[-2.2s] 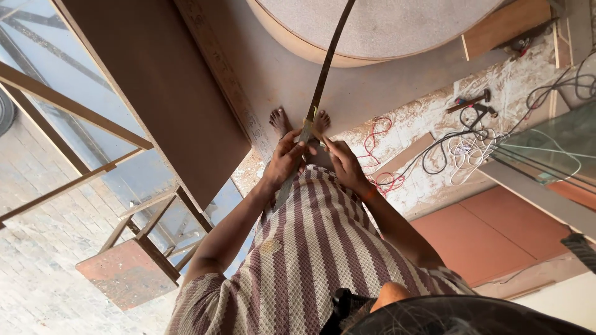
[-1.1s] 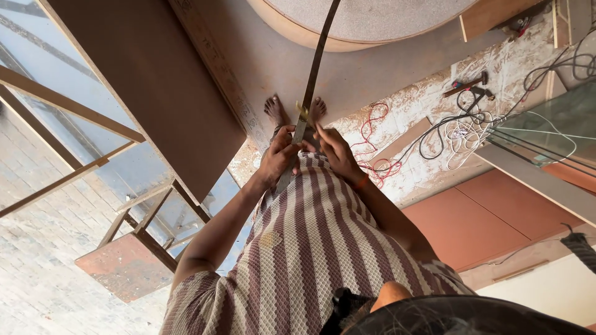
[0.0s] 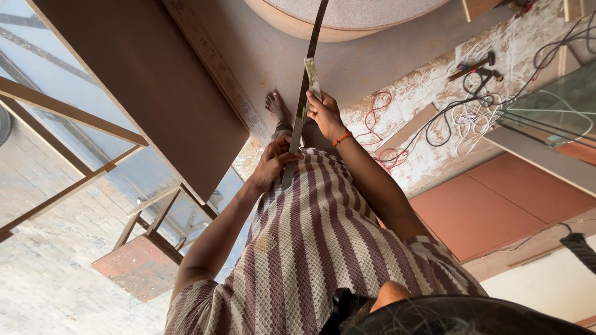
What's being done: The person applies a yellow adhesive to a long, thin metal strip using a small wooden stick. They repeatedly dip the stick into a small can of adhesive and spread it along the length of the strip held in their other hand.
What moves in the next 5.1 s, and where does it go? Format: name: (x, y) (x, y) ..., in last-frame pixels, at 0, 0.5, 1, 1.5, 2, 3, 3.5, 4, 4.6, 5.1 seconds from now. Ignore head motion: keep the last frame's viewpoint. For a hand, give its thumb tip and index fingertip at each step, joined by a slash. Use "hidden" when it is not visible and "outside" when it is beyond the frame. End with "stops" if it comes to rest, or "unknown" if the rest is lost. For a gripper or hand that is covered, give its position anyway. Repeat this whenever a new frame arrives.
small flat glue applicator stick: (313, 80) (321, 78) (319, 78) (318, 75) (317, 77) (305, 96) (301, 120) (302, 126) (307, 116) (311, 113)
left hand: (297, 154)/(296, 146) (294, 128)/(304, 142) (292, 135)/(298, 139) (292, 140)/(290, 141) (288, 163)/(283, 134) (285, 167)/(293, 144) (290, 164)/(296, 139) (290, 158)/(298, 135) (298, 151)/(305, 129) (302, 153)/(312, 130)
right hand: (310, 92)/(311, 97) (304, 95)/(313, 97) (302, 95)/(311, 97) (300, 95)/(310, 96) (301, 96)/(311, 96) (324, 109)/(317, 98) (319, 129)/(313, 120) (320, 143)/(314, 125) (329, 124)/(320, 118) (329, 133)/(323, 116)

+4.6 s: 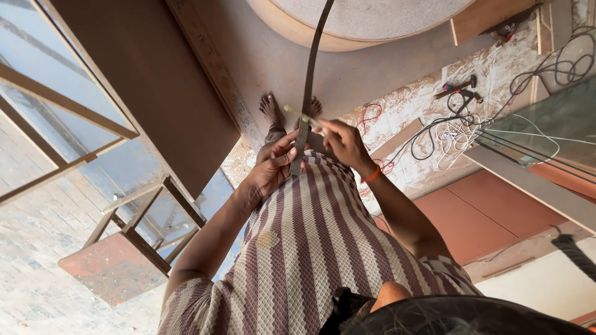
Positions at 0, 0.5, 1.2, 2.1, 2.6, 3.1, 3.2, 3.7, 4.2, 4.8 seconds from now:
long thin dark strip: (308, 87) (317, 87) (316, 89) (333, 81) (323, 87) (326, 94) (326, 95) (326, 95) (328, 92) (323, 81)
small flat glue applicator stick: (305, 118) (312, 114) (311, 121) (333, 145) (323, 146) (327, 119) (326, 122) (330, 135) (328, 152) (339, 127)
left hand: (297, 151)/(304, 130) (301, 153)/(311, 131) (302, 154)/(313, 133) (321, 150)/(328, 125) (314, 101)/(330, 108) (320, 108)/(331, 110) (321, 105)/(330, 111) (323, 101)/(331, 108) (325, 93)/(332, 101) (319, 93)/(328, 100)
right hand: (327, 127)/(318, 121) (328, 135)/(323, 119) (329, 137)/(321, 127) (323, 162)/(326, 163) (322, 168)/(322, 171) (352, 130)/(342, 127) (349, 131)/(339, 128) (354, 144)/(343, 143) (353, 162)/(341, 161) (361, 148)/(347, 144)

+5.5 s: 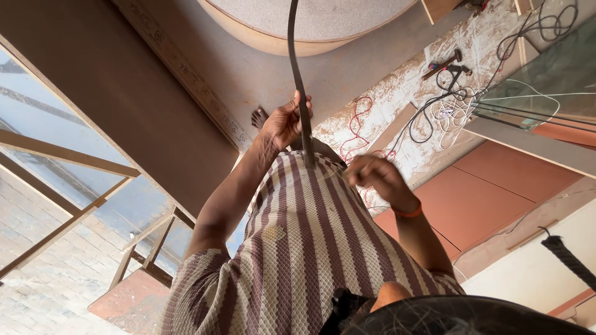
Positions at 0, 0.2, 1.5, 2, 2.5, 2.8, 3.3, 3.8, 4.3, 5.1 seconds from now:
long thin dark strip: (300, 84) (303, 87) (299, 96) (300, 93) (299, 96) (299, 94) (296, 91) (298, 92) (298, 92) (292, 87)
small flat glue applicator stick: (333, 167) (325, 127) (315, 161) (312, 146) (300, 163) (302, 172) (331, 158) (324, 168) (316, 149) (312, 159)
right hand: (356, 172)/(345, 176) (354, 139)/(343, 140) (330, 162)/(316, 162) (338, 157)/(325, 161) (325, 171)/(317, 162) (327, 181)/(318, 169) (360, 155)/(349, 161) (345, 161)/(336, 168) (338, 150)/(328, 155) (335, 168)/(327, 155)

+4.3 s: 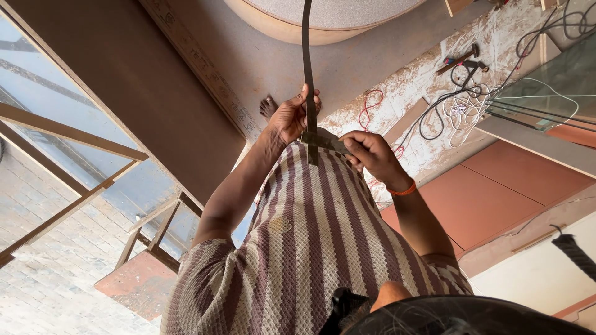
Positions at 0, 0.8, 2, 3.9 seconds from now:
long thin dark strip: (309, 82) (303, 76) (306, 80) outside
small flat glue applicator stick: (325, 141) (320, 152) (311, 152) outside
right hand: (347, 144)/(337, 149) (343, 162)/(336, 149) (339, 160)/(328, 150) outside

